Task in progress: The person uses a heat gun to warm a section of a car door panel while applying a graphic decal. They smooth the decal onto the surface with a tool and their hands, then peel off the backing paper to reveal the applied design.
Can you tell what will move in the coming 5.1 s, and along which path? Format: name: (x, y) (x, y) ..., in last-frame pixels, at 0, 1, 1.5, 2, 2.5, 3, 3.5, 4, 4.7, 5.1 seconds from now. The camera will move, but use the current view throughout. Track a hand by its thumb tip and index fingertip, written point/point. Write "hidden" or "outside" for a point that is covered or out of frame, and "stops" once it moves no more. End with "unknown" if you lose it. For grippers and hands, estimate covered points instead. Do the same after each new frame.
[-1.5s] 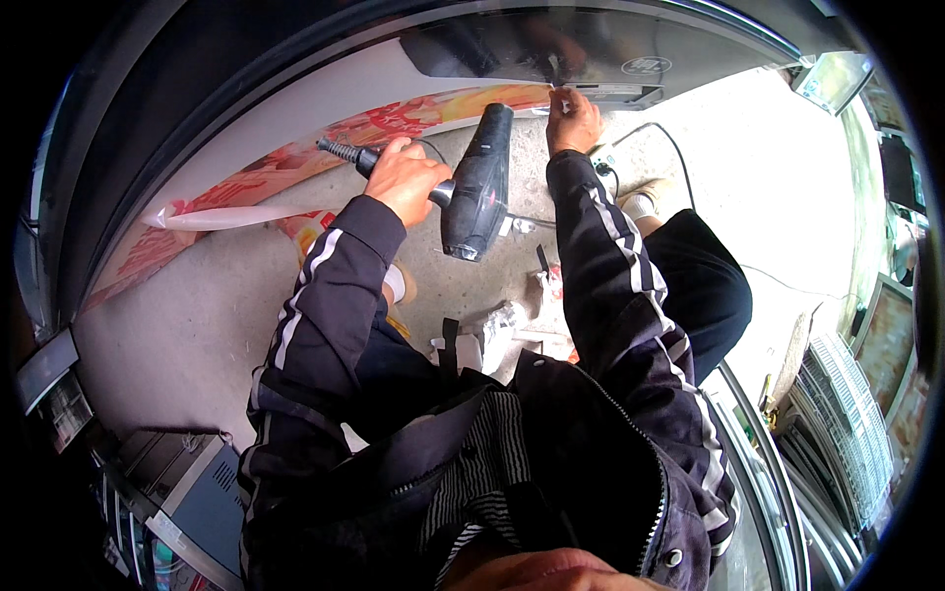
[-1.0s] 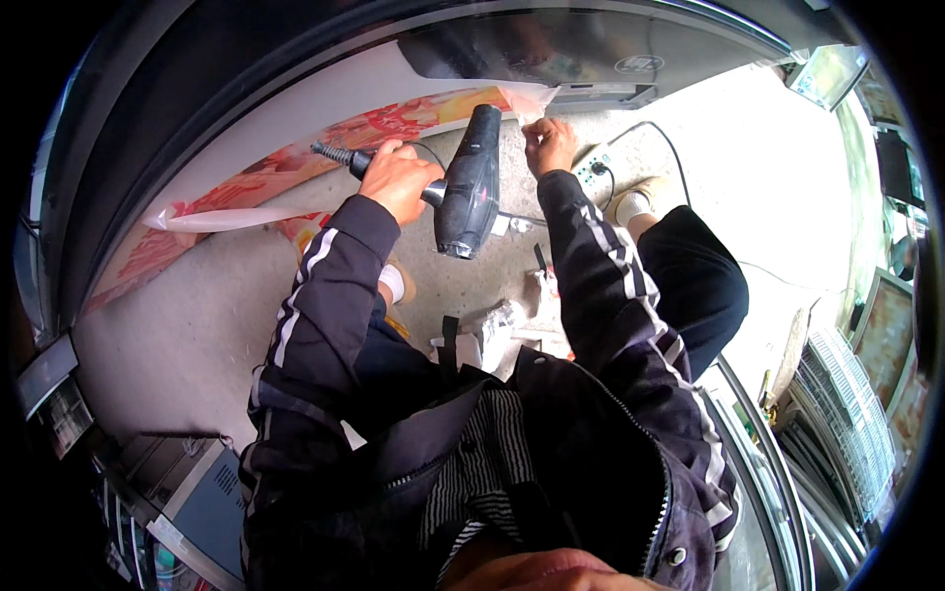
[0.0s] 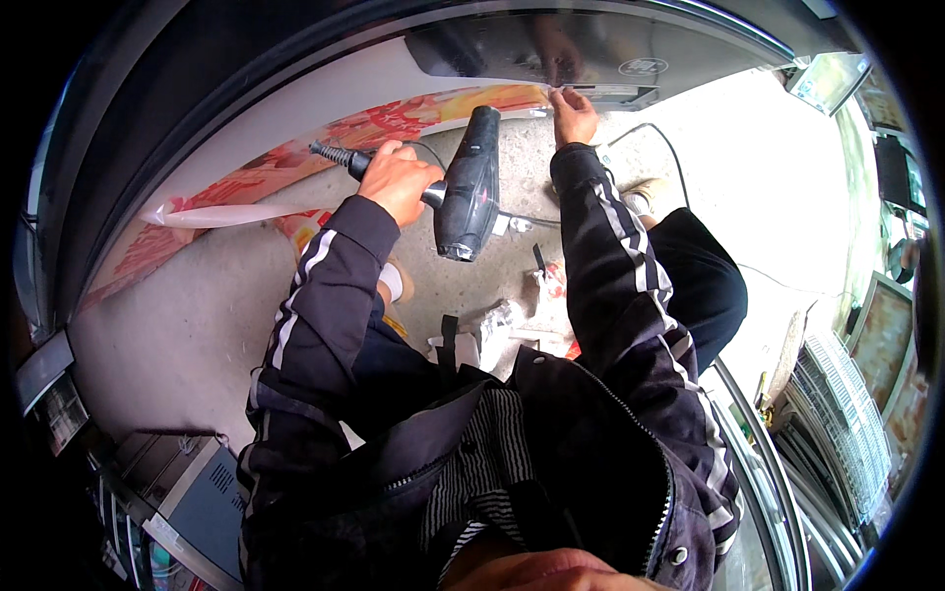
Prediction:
right hand: (553, 89)/(564, 91) (563, 88)/(566, 88) (565, 90)/(569, 89) (559, 90)/(570, 92) (563, 93)/(567, 90) (566, 92)/(571, 89) (561, 91)/(569, 89) (551, 104)/(554, 108) (551, 96)/(562, 91) (546, 101)/(551, 95)

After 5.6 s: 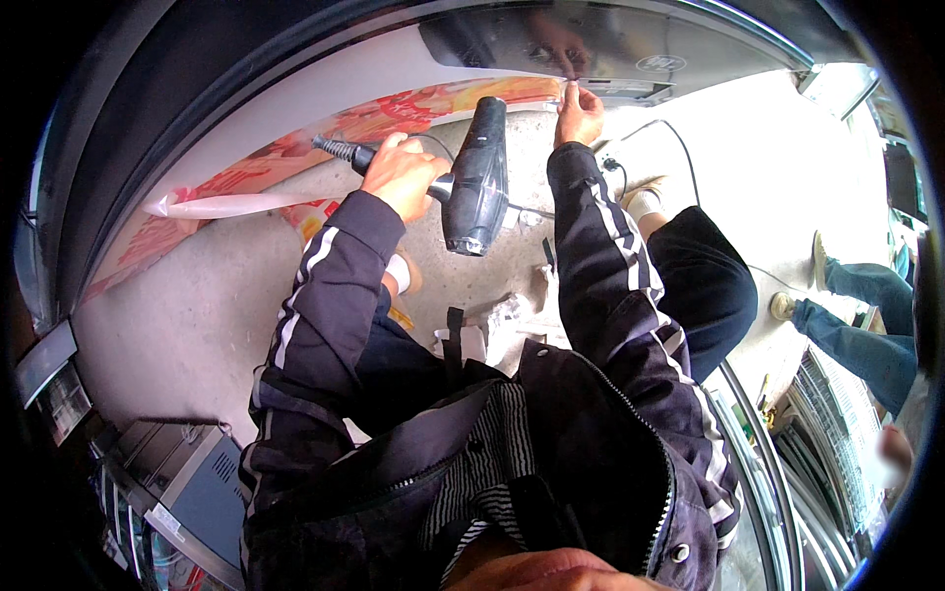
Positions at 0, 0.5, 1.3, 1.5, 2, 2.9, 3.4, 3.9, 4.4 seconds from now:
left hand: (422, 193)/(439, 177) (421, 194)/(438, 176) (421, 192)/(437, 178) (421, 193)/(437, 179) (423, 192)/(440, 176) (421, 193)/(439, 176) (427, 188)/(447, 170) (436, 182)/(455, 165) (438, 185)/(459, 167)

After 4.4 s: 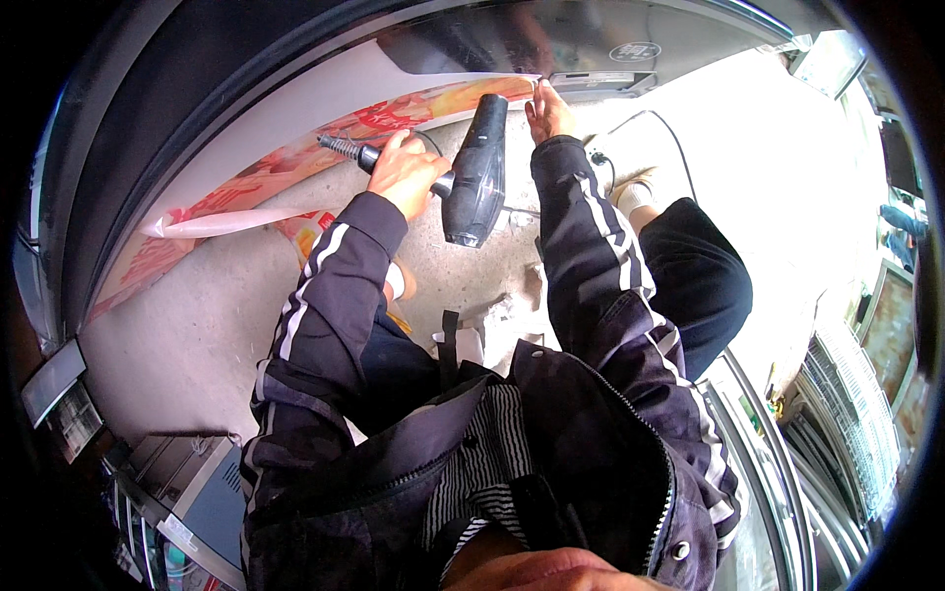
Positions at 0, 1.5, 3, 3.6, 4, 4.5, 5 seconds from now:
black hair dryer (heat gun): (475, 177) (468, 187) (457, 205) (457, 207) (461, 207) (472, 197) (471, 200)
left hand: (424, 190)/(443, 171) (421, 195)/(438, 179) (410, 214)/(429, 197) (410, 209)/(426, 201) (413, 204)/(430, 200) (423, 199)/(440, 192) (422, 200)/(439, 195)
right hand: (543, 85)/(543, 83) (523, 223)/(523, 219) (544, 92)/(554, 80) (527, 118)/(529, 118) (524, 100)/(515, 97) (546, 95)/(553, 94) (537, 93)/(536, 98)

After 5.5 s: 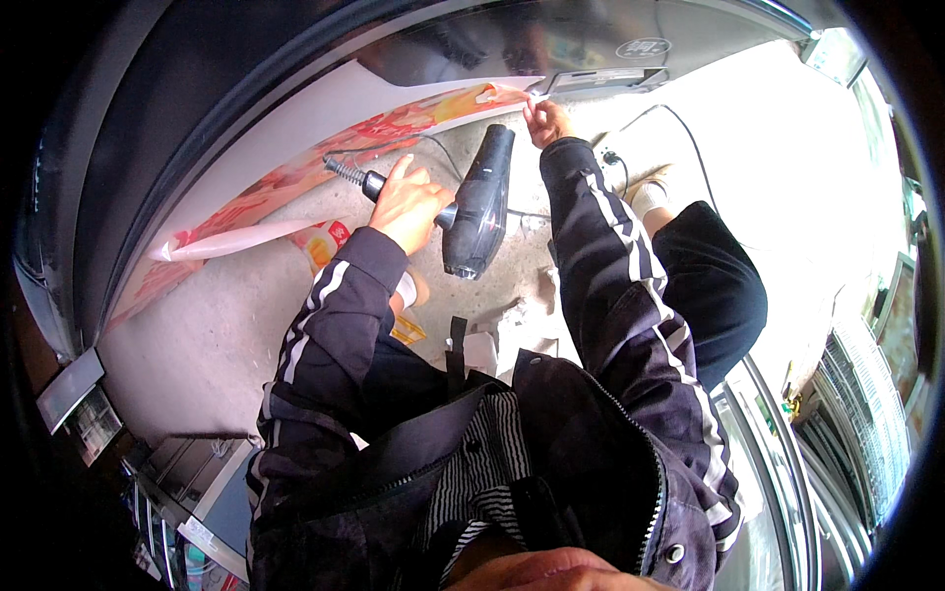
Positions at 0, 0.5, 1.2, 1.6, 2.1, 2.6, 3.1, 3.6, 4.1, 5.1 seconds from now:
right hand: (536, 102)/(537, 103) (543, 93)/(540, 95) (537, 95)/(538, 95) (541, 103)/(540, 104) (541, 96)/(543, 96) (552, 96)/(549, 99) (556, 118)/(550, 121) (538, 100)/(538, 104) (534, 107)/(534, 109) (522, 105)/(505, 102)

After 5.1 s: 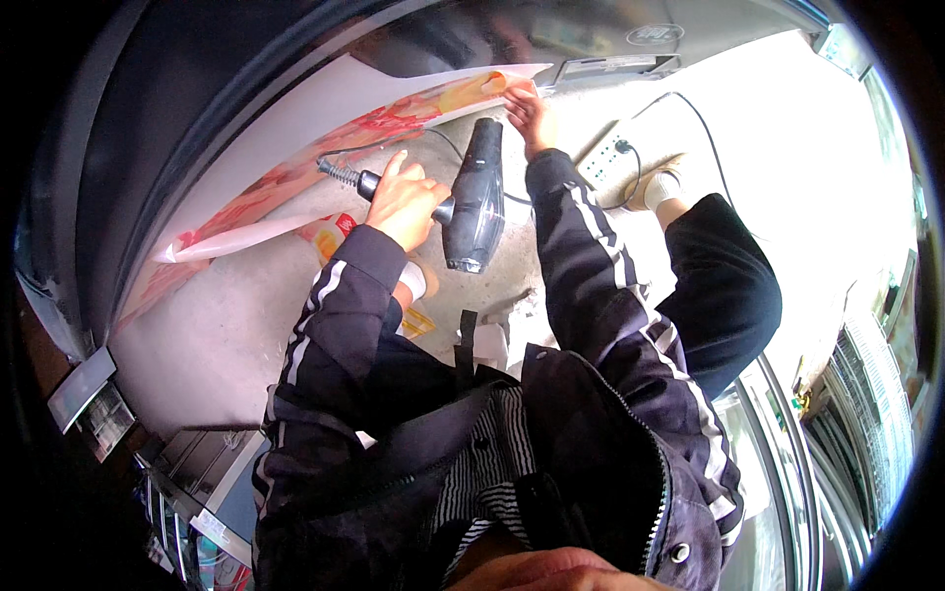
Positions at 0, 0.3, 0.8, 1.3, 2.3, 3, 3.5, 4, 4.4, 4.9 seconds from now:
right hand: (529, 92)/(512, 90) (563, 101)/(568, 100) (553, 86)/(556, 88) (545, 99)/(549, 89) (552, 91)/(553, 91) (552, 117)/(546, 117) (544, 90)/(541, 96) (502, 103)/(503, 112) (513, 124)/(520, 122) (594, 90)/(585, 88)

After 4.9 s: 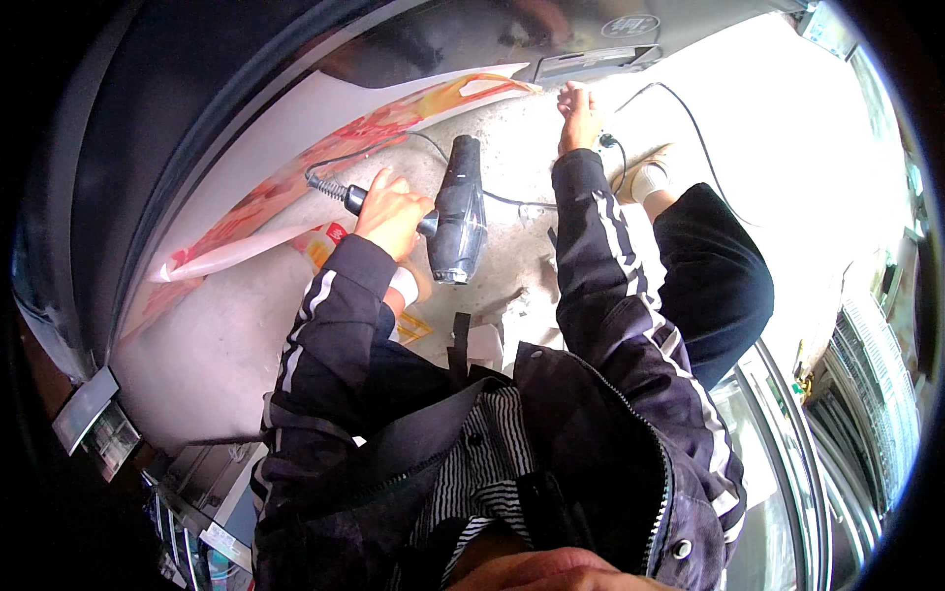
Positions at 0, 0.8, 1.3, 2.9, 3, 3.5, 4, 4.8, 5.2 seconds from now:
black hair dryer (heat gun): (456, 217) (444, 233) (441, 239) (467, 225) (464, 234) (463, 236) (466, 240) (468, 236) (474, 221)
red and yellow printed decal sheet: (356, 137) (345, 142) (343, 140) (272, 259) (243, 315) (289, 220) stops
left hand: (414, 233)/(425, 214) (401, 241)/(412, 228) (399, 239)/(409, 235) (450, 263)/(448, 256) (445, 262)/(442, 257) (432, 264)/(433, 248) (429, 263)/(429, 238) (424, 265)/(428, 234) (427, 252)/(431, 221)
right hand: (575, 86)/(567, 84) (518, 95)/(522, 94) (507, 110)/(510, 111) (241, 418)/(236, 409) (246, 500)/(236, 490) (243, 530)/(228, 519) (569, 239)/(573, 258) (577, 157)/(564, 141) (578, 126)/(587, 127)

